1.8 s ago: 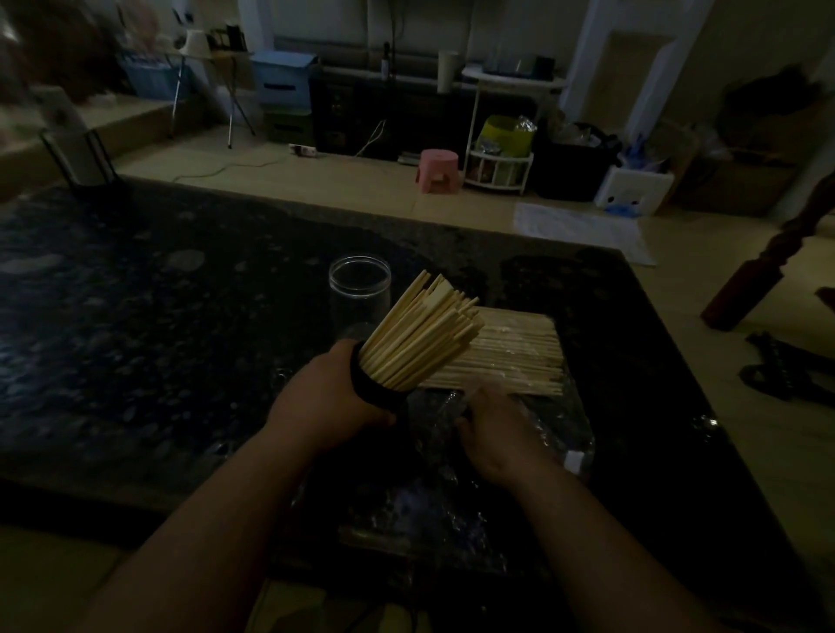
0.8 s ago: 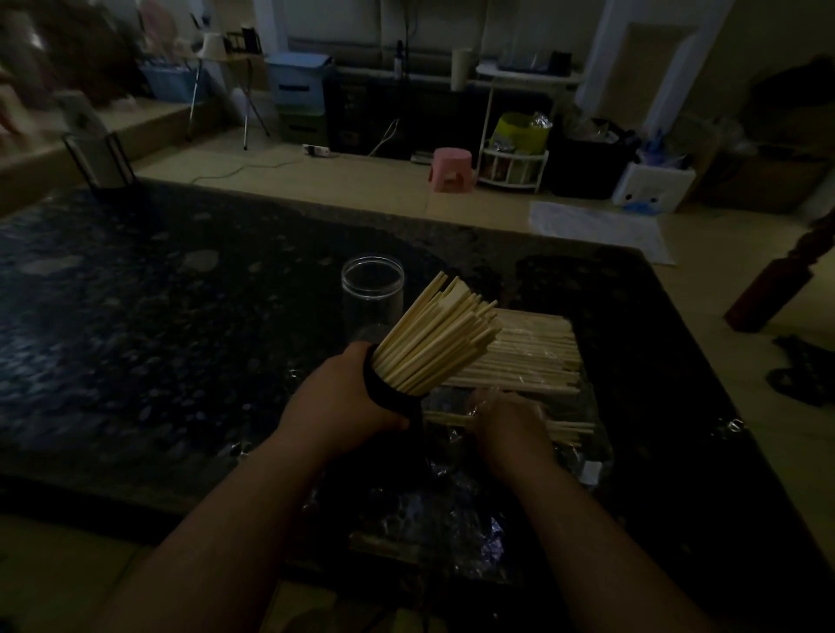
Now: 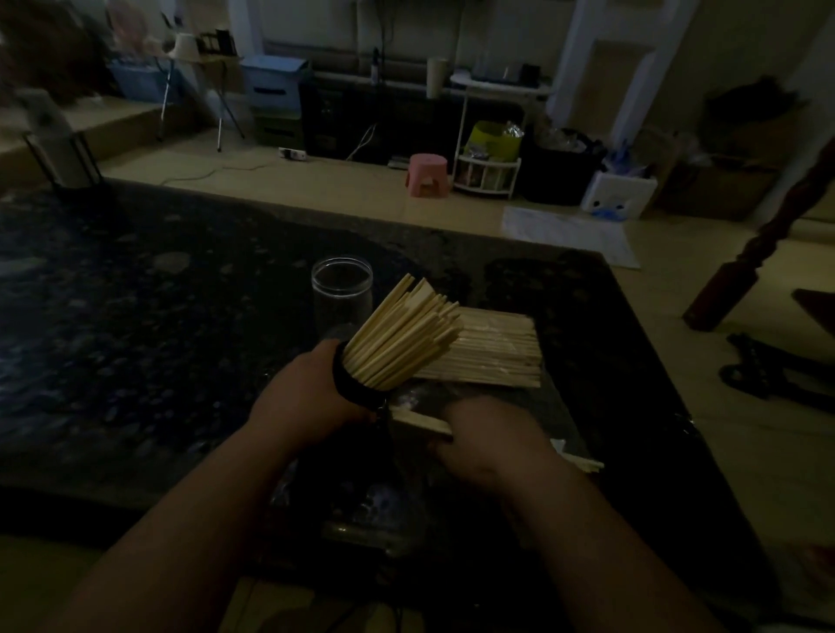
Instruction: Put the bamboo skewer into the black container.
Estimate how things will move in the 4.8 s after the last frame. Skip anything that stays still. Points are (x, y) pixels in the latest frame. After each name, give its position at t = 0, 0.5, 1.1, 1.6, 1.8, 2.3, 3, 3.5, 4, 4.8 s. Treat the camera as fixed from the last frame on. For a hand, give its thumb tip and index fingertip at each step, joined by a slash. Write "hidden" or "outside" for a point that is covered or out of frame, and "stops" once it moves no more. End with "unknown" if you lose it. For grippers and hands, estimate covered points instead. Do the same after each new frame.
small bunch of bamboo skewers: (493, 441) (486, 359) (510, 315) (470, 339) (451, 349) (432, 351) hidden hidden hidden hidden
left hand: (380, 413)/(354, 343) (380, 420)/(356, 345) (380, 423)/(364, 347) (383, 424)/(371, 351) (383, 423)/(373, 354) (382, 426)/(373, 354) (385, 423)/(376, 352) (378, 420)/(357, 346) stops
right hand: (429, 439)/(437, 420) (465, 343)/(490, 360) (502, 285)/(485, 281) (458, 308)/(447, 326) (429, 330)/(464, 311) (471, 302)/(486, 268) (441, 328)/(452, 290) (492, 328)/(479, 331) (446, 413)/(444, 426) (433, 411)/(440, 381)

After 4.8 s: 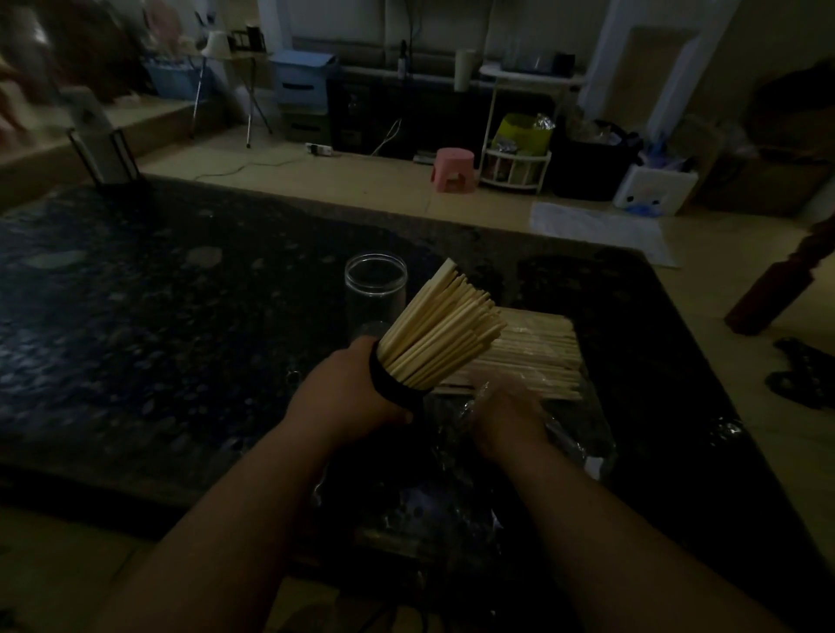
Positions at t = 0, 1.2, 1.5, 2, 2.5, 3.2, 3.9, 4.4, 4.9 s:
small bunch of bamboo skewers: hidden (522, 413) (526, 415) (528, 422) (516, 428) (532, 453) (538, 374) (568, 336) (572, 323)
left hand: (412, 415)/(386, 343) (411, 418)/(385, 341) (412, 417)/(387, 341) (412, 418)/(389, 341) (412, 418)/(387, 340) (413, 419)/(389, 344) (417, 426)/(395, 348) (419, 428)/(400, 351) (418, 426)/(403, 355)
right hand: (467, 415)/(474, 384) (473, 404)/(469, 383) (466, 412)/(467, 387) (460, 423)/(456, 397) (462, 427)/(473, 399) (470, 426)/(470, 418) (525, 369)/(552, 392) (543, 297)/(546, 317) (555, 284)/(533, 316)

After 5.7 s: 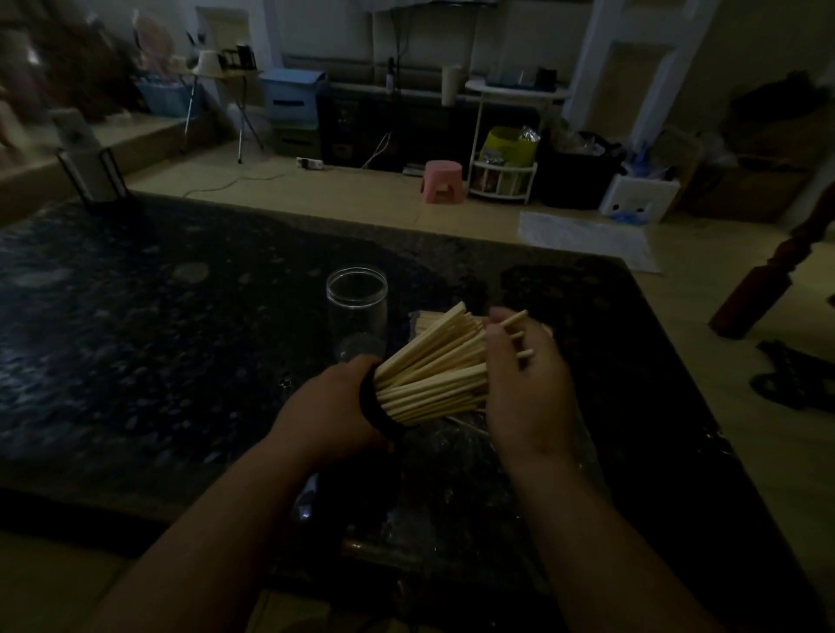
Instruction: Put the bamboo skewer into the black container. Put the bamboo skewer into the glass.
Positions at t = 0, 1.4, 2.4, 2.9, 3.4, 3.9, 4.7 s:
black container: (372, 407) (376, 412) (406, 381) (483, 369) (599, 333) (621, 332) (620, 338)
left hand: (394, 444)/(391, 368) (403, 446)/(395, 367) (443, 375)/(405, 317) (508, 379)/(455, 297) (522, 315)/(490, 291) (534, 301)/(506, 283) (503, 316)/(479, 288)
right hand: (492, 321)/(491, 311) (442, 363)/(452, 317) (404, 415)/(431, 330) (454, 382)/(504, 329) (570, 327)/(627, 299) (590, 327)/(646, 311) (599, 352)/(635, 344)

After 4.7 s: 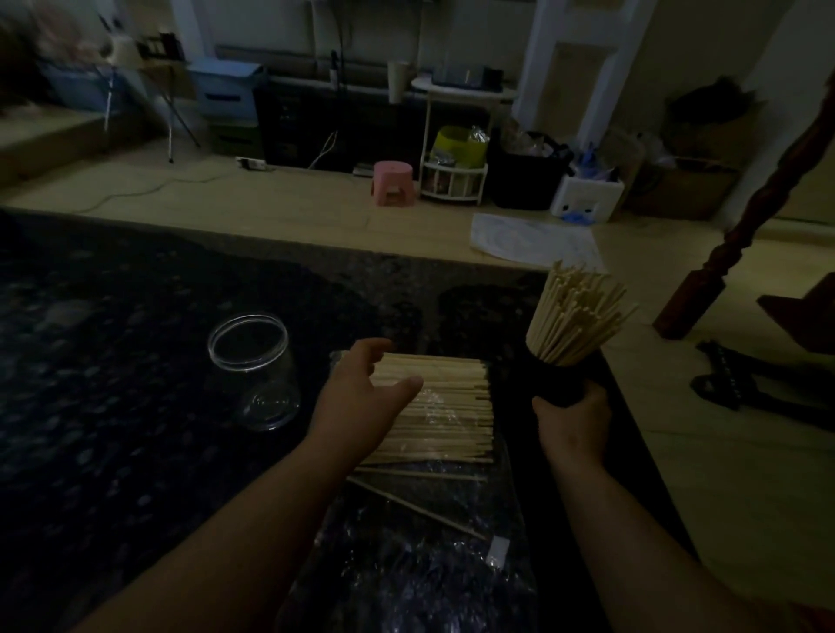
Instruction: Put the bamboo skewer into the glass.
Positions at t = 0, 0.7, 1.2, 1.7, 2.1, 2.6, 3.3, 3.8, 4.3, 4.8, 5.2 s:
clear glass jar: (256, 372) (255, 368) (247, 397) (251, 467) (256, 433) (256, 431) (269, 437) (263, 438) (277, 460) (305, 448) (296, 443)
small bunch of bamboo skewers: hidden hidden hidden hidden hidden (404, 478) (412, 495) (421, 554) (408, 545) (440, 540) (433, 505)
left hand: (418, 374)/(393, 339) (289, 377)/(191, 351) (282, 420)/(204, 370) (283, 523)/(214, 437) (279, 489)/(228, 390) (274, 488)/(230, 392) (294, 494)/(247, 402) (286, 502)/(238, 398) (298, 529)/(246, 409) (329, 507)/(277, 397) (311, 492)/(268, 392)
right hand: (533, 396)/(571, 383) (403, 423)/(408, 391) (408, 456)/(404, 453) (383, 565)/(362, 553) (380, 520)/(394, 462) (381, 486)/(382, 462) (383, 500)/(388, 470) (346, 543)/(373, 528) (360, 533)/(398, 560) (396, 481)/(397, 486) (417, 448)/(385, 472)

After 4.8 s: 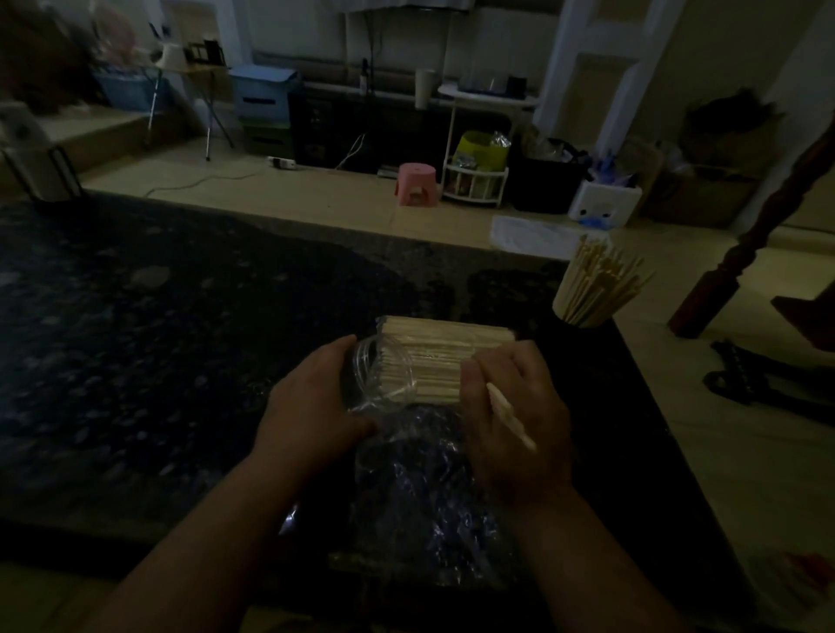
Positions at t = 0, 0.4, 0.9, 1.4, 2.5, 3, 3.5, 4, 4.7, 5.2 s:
clear glass jar: (372, 375) (363, 370) (359, 366) (354, 364) (335, 348) (335, 348) (340, 350) (339, 349) (357, 371) (355, 369)
small bunch of bamboo skewers: (501, 405) (494, 384) (409, 377) (397, 378) (374, 358) (374, 355) (378, 358) (378, 360) (394, 388) (394, 383)
small bunch of bamboo skewers: hidden hidden hidden hidden hidden (451, 403) (456, 409) (459, 439) (487, 393) (495, 372)
left hand: (397, 414)/(353, 330) (382, 403)/(346, 325) (383, 404)/(350, 320) (379, 403)/(340, 319) (358, 392)/(310, 310) (359, 390)/(311, 311) (363, 392)/(317, 312) (364, 392)/(317, 312) (386, 408)/(335, 327) (383, 399)/(337, 325)
right hand: (473, 355)/(464, 376) (483, 342)/(457, 363) (471, 352)/(469, 357) (467, 361)/(457, 388) (424, 422)/(425, 378) (414, 411)/(417, 396) (416, 407)/(421, 393) (414, 422)/(411, 408) (440, 377)/(461, 401) (472, 347)/(470, 345)

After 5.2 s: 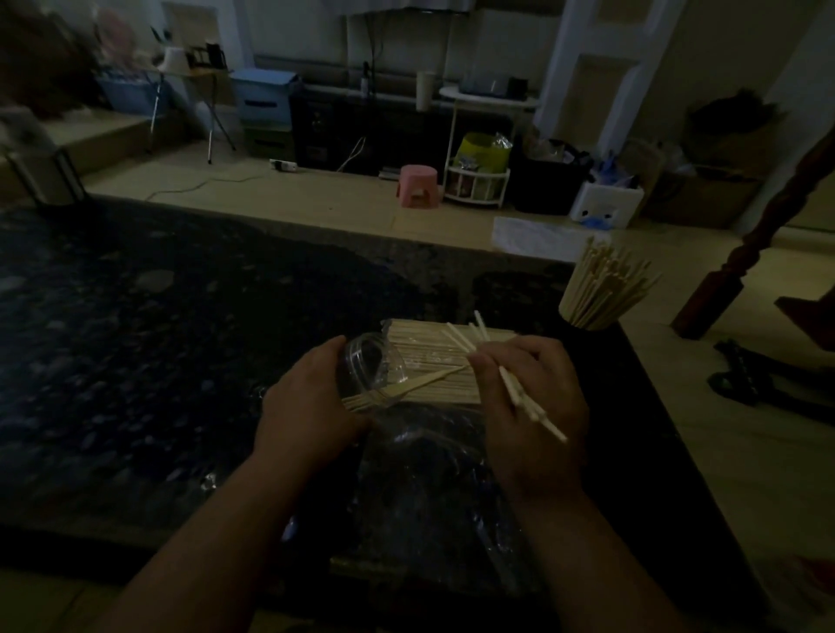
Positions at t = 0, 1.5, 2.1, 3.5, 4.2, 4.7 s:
clear glass jar: (363, 373) (358, 362) (346, 355) (347, 349) (355, 360) (362, 372)
small bunch of bamboo skewers: (402, 388) (394, 363) (385, 351) (386, 343) (396, 358) (405, 374)
small bunch of bamboo skewers: (506, 377) (398, 377) (389, 364) (390, 358) (400, 372) (406, 390)
small bunch of bamboo skewers: hidden hidden hidden (464, 412) (488, 472) (473, 405)
left hand: (391, 404)/(344, 330) (386, 402)/(339, 323) (375, 394)/(321, 315) (378, 391)/(324, 314) (380, 405)/(334, 321) (390, 408)/(344, 332)
right hand: (483, 352)/(480, 350) (473, 359)/(465, 390) (419, 445)/(433, 399) (429, 408)/(433, 398) (421, 449)/(430, 441) (447, 379)/(473, 408)

